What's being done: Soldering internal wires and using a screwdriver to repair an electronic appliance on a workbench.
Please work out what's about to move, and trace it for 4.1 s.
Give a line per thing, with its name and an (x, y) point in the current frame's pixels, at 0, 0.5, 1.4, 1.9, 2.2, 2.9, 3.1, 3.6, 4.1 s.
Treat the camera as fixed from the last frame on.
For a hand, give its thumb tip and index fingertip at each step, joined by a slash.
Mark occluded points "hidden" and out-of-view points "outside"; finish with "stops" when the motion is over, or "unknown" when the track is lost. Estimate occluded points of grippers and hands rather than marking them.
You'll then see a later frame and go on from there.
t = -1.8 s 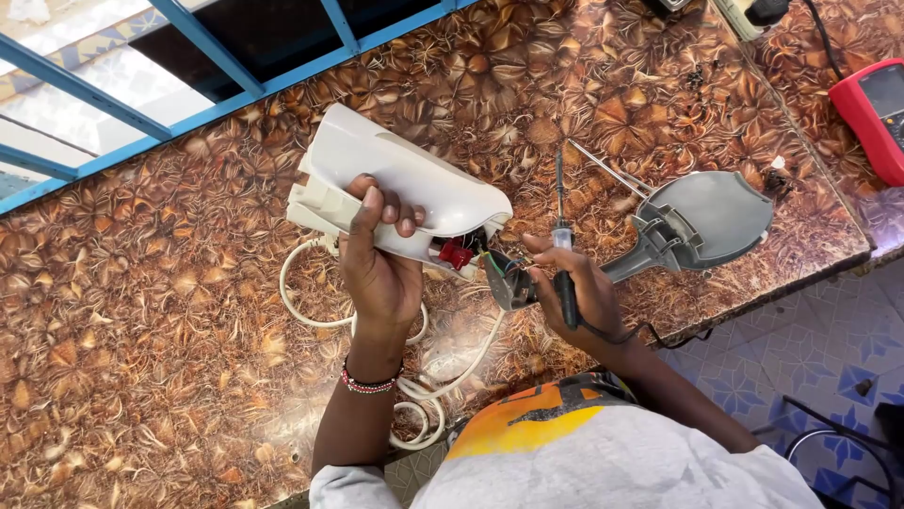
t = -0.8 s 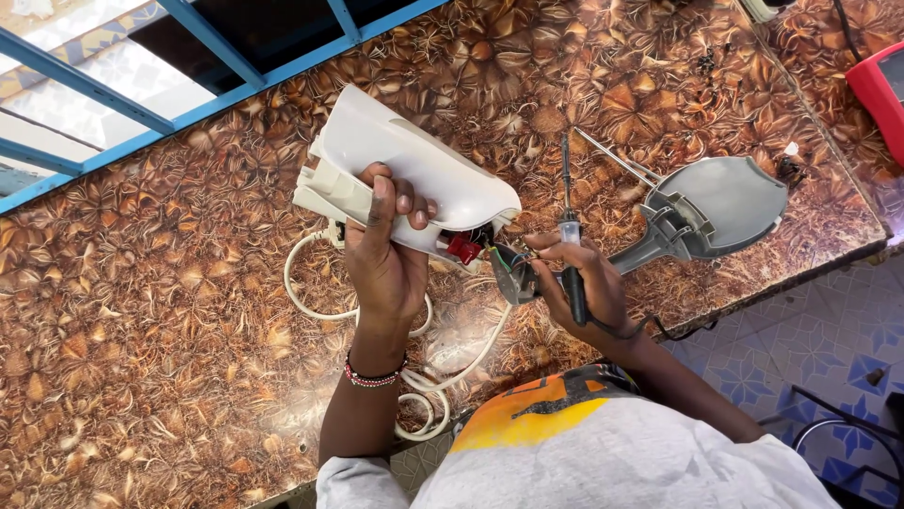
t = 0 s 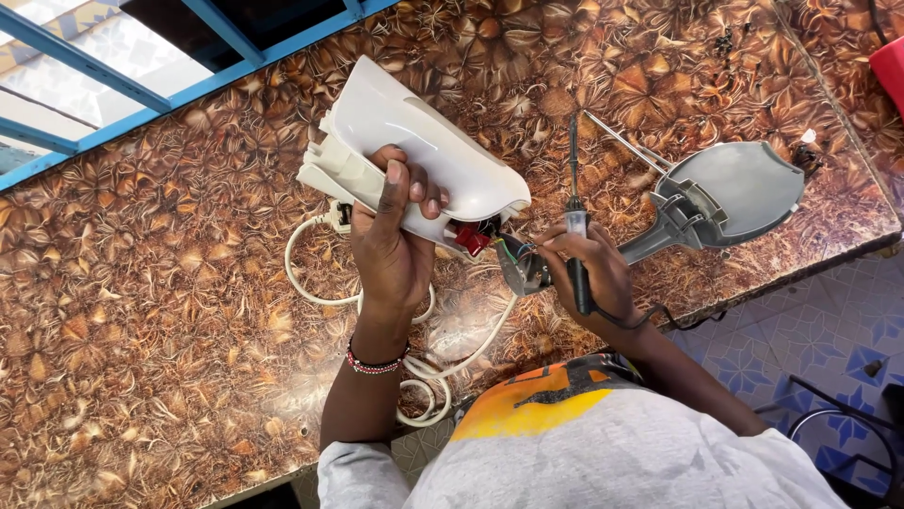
white kettle body: (415, 156) (415, 156) (413, 159) (409, 158) (408, 159) (406, 165) (404, 167) (399, 176) (411, 200)
soldering iron: (576, 222) (566, 225) (568, 222) (568, 228) (571, 228) (571, 233) (571, 235) (573, 237) (594, 229)
left hand: (398, 171)/(404, 159) (399, 174)/(403, 160) (400, 176)/(403, 161) (399, 172)/(407, 163) (396, 168)/(404, 162) (400, 172)/(408, 163) (402, 174)/(408, 165) (400, 174)/(410, 165) (398, 183)/(415, 199)
right hand: (537, 254)/(552, 244) (528, 257)/(542, 248) (530, 257)/(543, 248) (537, 258)/(545, 255) (533, 256)/(545, 254) (536, 261)/(547, 262) (538, 261)/(547, 264) (530, 268)/(548, 267) (549, 254)/(569, 256)

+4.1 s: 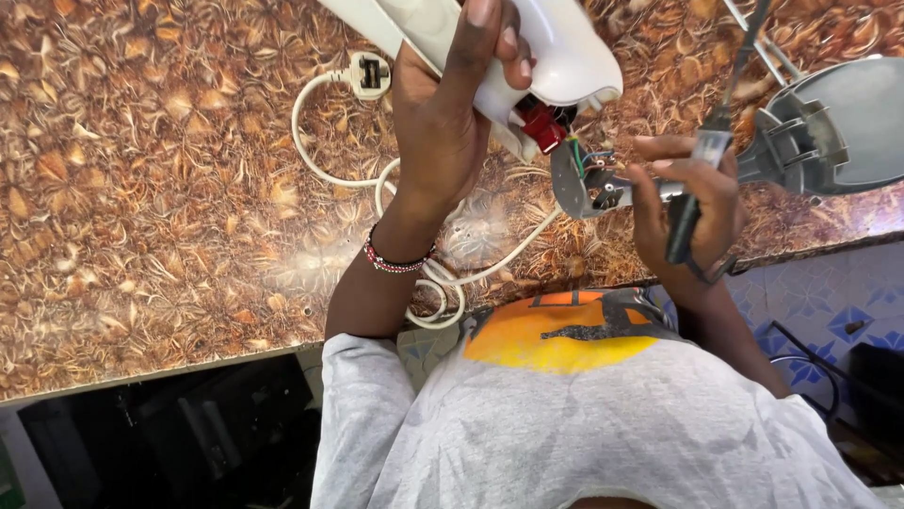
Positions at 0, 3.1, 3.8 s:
soldering iron: (712, 141) (674, 159) outside
right hand: (636, 166)/(664, 172) (723, 156)/(683, 145) outside

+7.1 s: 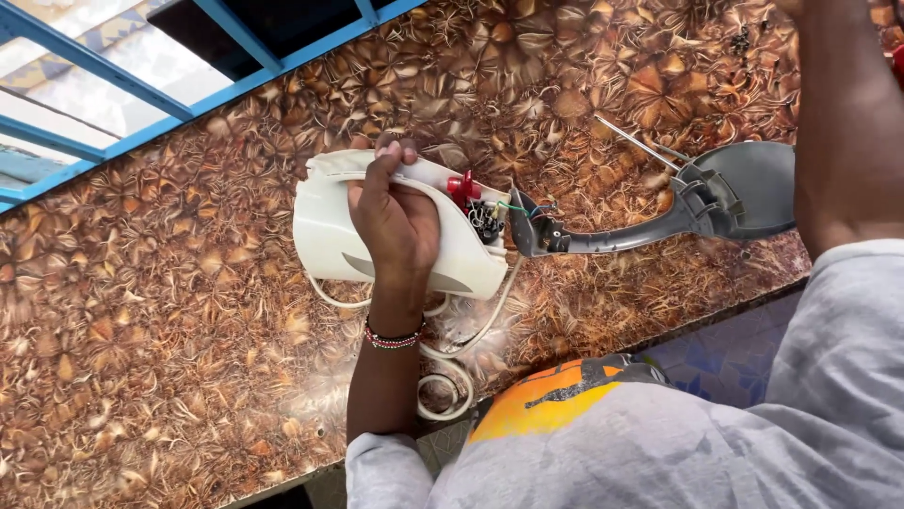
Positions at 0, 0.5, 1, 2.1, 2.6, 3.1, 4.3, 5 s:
white kettle body: (398, 226) (407, 212) (407, 214) (382, 227) (385, 230) (387, 232) (379, 233) (377, 233)
small clear-handled screwdriver: hidden hidden hidden (544, 259) (521, 245) (513, 249) stops
left hand: (397, 152)/(361, 146) (389, 152)/(375, 147) (386, 151)/(372, 155) (392, 159)/(382, 165) unknown

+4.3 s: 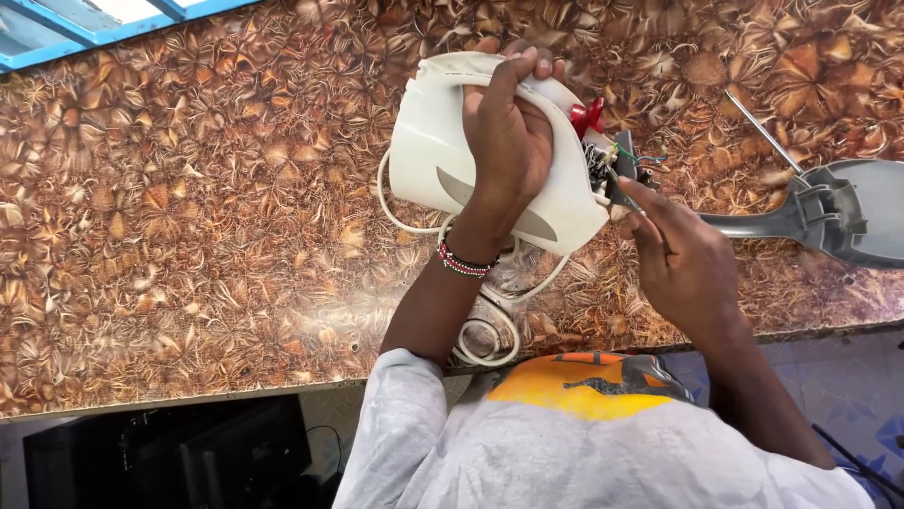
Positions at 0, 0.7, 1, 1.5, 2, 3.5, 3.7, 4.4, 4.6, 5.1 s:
left hand: (533, 57)/(513, 62) (529, 57)/(492, 49) (527, 58)/(494, 51) (529, 59)/(498, 49) (532, 57)/(520, 72) (515, 63)/(490, 74) (510, 64)/(493, 60) (505, 65)/(483, 72) (505, 66)/(484, 73) (511, 67)/(488, 78)
right hand: (634, 221)/(626, 179) (624, 221)/(623, 186) (624, 216)/(625, 184) (624, 217)/(622, 187) (622, 230)/(628, 196) (627, 216)/(629, 186) (617, 217)/(621, 193) (616, 216)/(621, 194) (614, 213)/(618, 189) (624, 209)/(628, 185)

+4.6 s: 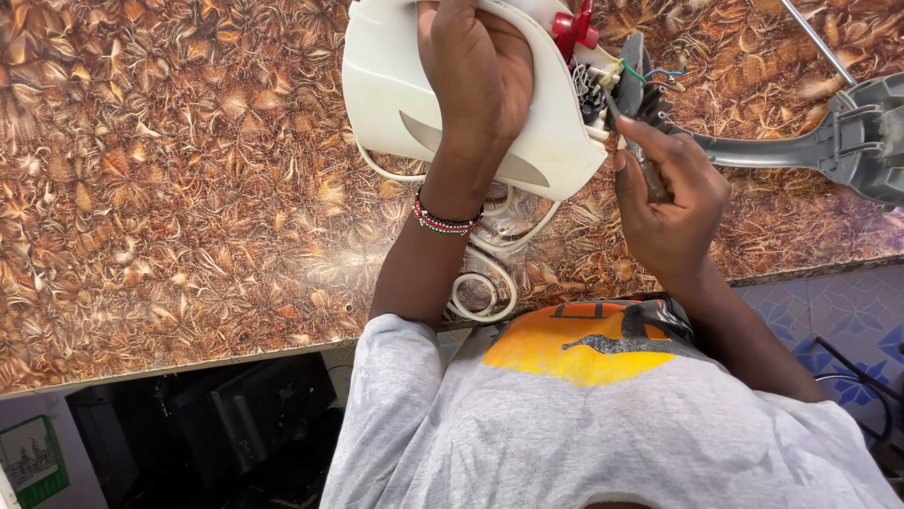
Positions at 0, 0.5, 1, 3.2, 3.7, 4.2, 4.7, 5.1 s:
grey kettle handle with lid: (822, 146) (822, 146) (822, 146) (822, 146) (822, 146) (803, 154) (838, 135) (825, 133)
small clear-handled screwdriver: (636, 148) (639, 137) (659, 134) hidden (715, 64) (627, 94) (780, 60) outside
right hand: (619, 156)/(625, 125) (631, 152)/(636, 119) (652, 147)/(655, 120) outside/(854, 157) (636, 68)/(622, 26) (683, 49)/(608, 63) (725, 7)/(678, 6) outside

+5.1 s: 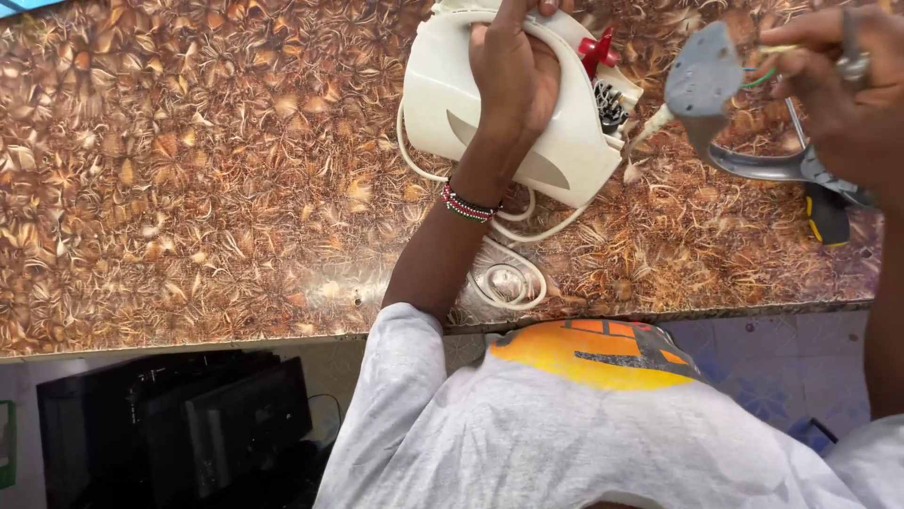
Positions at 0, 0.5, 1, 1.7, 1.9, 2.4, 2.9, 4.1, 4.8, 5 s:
white kettle body: (514, 102) (450, 42) (486, 74) (483, 34) (490, 51) stops
grey kettle handle with lid: (798, 167) (815, 147) (815, 147) (827, 145) (843, 152) (819, 145) (694, 176) (676, 170) stops
small clear-handled screwdriver: (850, 49) (776, 218) (672, 237) (683, 235) (683, 235) hidden hidden hidden hidden hidden
left hand: outside (579, 24)/(558, 7) (608, 35)/(576, 55) (596, 139)/(548, 129) (627, 174)/(596, 109) (760, 218)/(788, 190) (708, 258)/(746, 235) (717, 217)/(737, 218) (714, 226)/(733, 210) (714, 224)/(732, 209)
right hand: (788, 45)/(770, 37) (730, 216)/(717, 200) (659, 240)/(663, 214) (731, 172)/(746, 165) (756, 175)/(774, 176) (732, 218)/(745, 213) (654, 214)/(660, 206) (657, 211)/(646, 199) (650, 206)/(647, 201) (651, 203)/(648, 199)

